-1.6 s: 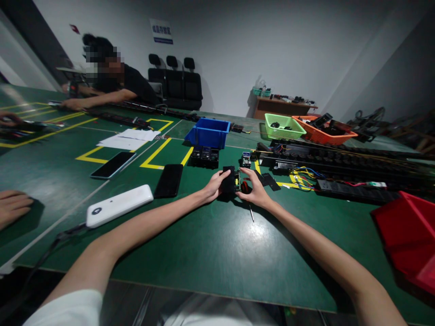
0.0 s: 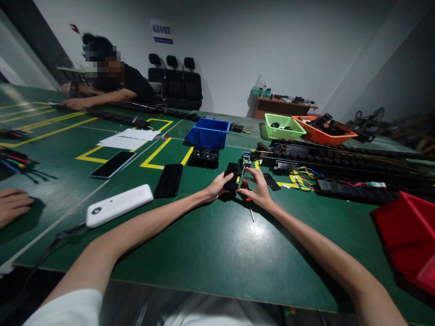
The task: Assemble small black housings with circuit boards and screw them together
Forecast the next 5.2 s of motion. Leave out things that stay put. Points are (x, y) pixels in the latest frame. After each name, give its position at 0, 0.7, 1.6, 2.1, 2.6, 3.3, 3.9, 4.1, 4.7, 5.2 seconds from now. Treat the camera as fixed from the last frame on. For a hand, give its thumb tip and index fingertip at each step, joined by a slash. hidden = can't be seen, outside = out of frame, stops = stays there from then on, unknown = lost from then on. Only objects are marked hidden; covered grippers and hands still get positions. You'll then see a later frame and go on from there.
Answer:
left hand: (234, 174)/(237, 173) (237, 177)/(239, 174) (240, 188)/(239, 177) stops

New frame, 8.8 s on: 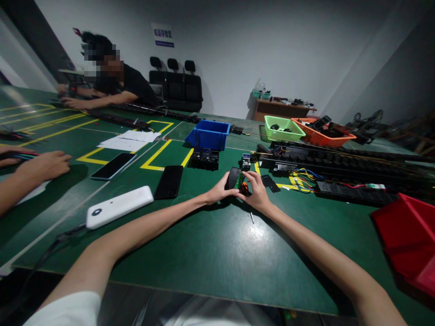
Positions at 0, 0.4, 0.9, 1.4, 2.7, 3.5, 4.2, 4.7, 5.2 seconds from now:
left hand: (240, 191)/(240, 172) (237, 188)/(237, 174) (238, 193)/(241, 179) (238, 194)/(241, 182) (241, 191)/(240, 178) stops
right hand: (237, 194)/(243, 172) (238, 192)/(241, 172) (247, 180)/(244, 172) stops

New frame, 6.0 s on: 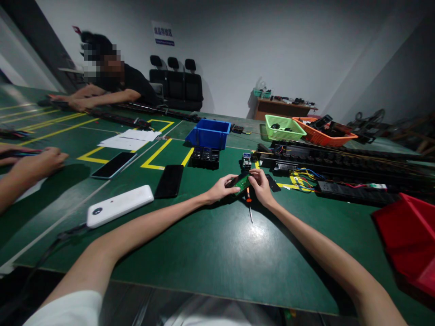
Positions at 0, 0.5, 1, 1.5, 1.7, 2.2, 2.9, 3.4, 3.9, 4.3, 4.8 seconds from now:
green circuit board: (242, 184) (242, 184) (241, 182) (239, 177) (238, 178) (238, 176) (236, 177) stops
orange-handled screwdriver: (249, 199) (249, 199) (249, 199) (249, 199) (249, 199) (248, 191) (254, 166) (268, 167) (248, 193) (244, 190) (247, 193)
left hand: (241, 190)/(241, 178) (241, 192)/(241, 177) (239, 189)/(239, 177) (238, 185)/(236, 175) (238, 184)/(235, 174) (238, 184)/(234, 174) (238, 184)/(233, 173) (236, 182)/(231, 172) stops
right hand: (250, 177)/(250, 172) (250, 177)/(251, 172) (249, 177)/(251, 171) (252, 176)/(252, 175) (249, 178)/(250, 182) (245, 194)/(247, 183) (256, 172)/(256, 167) (261, 167)/(266, 165) (245, 192)/(242, 192) (240, 200)/(238, 193) (268, 174)/(265, 170)

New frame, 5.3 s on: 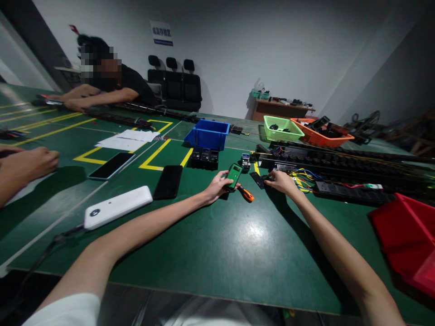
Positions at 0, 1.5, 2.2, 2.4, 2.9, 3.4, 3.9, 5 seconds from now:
black cover plate: (268, 181) (260, 170) (251, 179) (249, 179) (252, 183) (250, 185) stops
left hand: (234, 180)/(230, 173) (232, 176)/(232, 173) (231, 175)/(233, 173) (232, 176)/(234, 173) (236, 185)/(232, 173) (238, 190)/(233, 175) (240, 190)/(236, 176) (239, 186)/(237, 176)
right hand: (265, 181)/(269, 177) (260, 169)/(259, 169) (251, 177)/(247, 173) (247, 180)/(247, 173) (247, 183)/(248, 178) (246, 186)/(246, 179) (243, 189)/(241, 182) (244, 189)/(241, 183)

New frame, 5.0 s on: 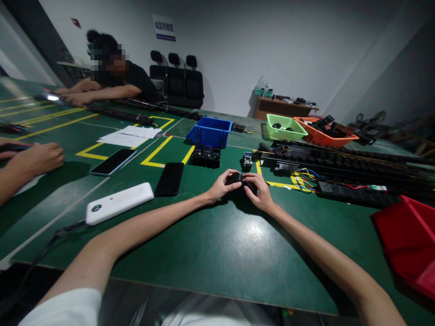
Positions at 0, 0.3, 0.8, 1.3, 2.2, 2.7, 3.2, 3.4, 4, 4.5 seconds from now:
black cover plate: (249, 186) (249, 185) (250, 185) (249, 184) (250, 184) (249, 183) (246, 178) (246, 178) (243, 179) (242, 178)
right hand: (246, 188)/(244, 182) (245, 188)/(243, 181) (246, 187)/(244, 181) (246, 186)/(243, 181) (245, 186)/(244, 180) (245, 186)/(244, 177) (244, 185)/(247, 174) (244, 185)/(247, 175) (245, 185)/(249, 173) (254, 176)/(247, 173)

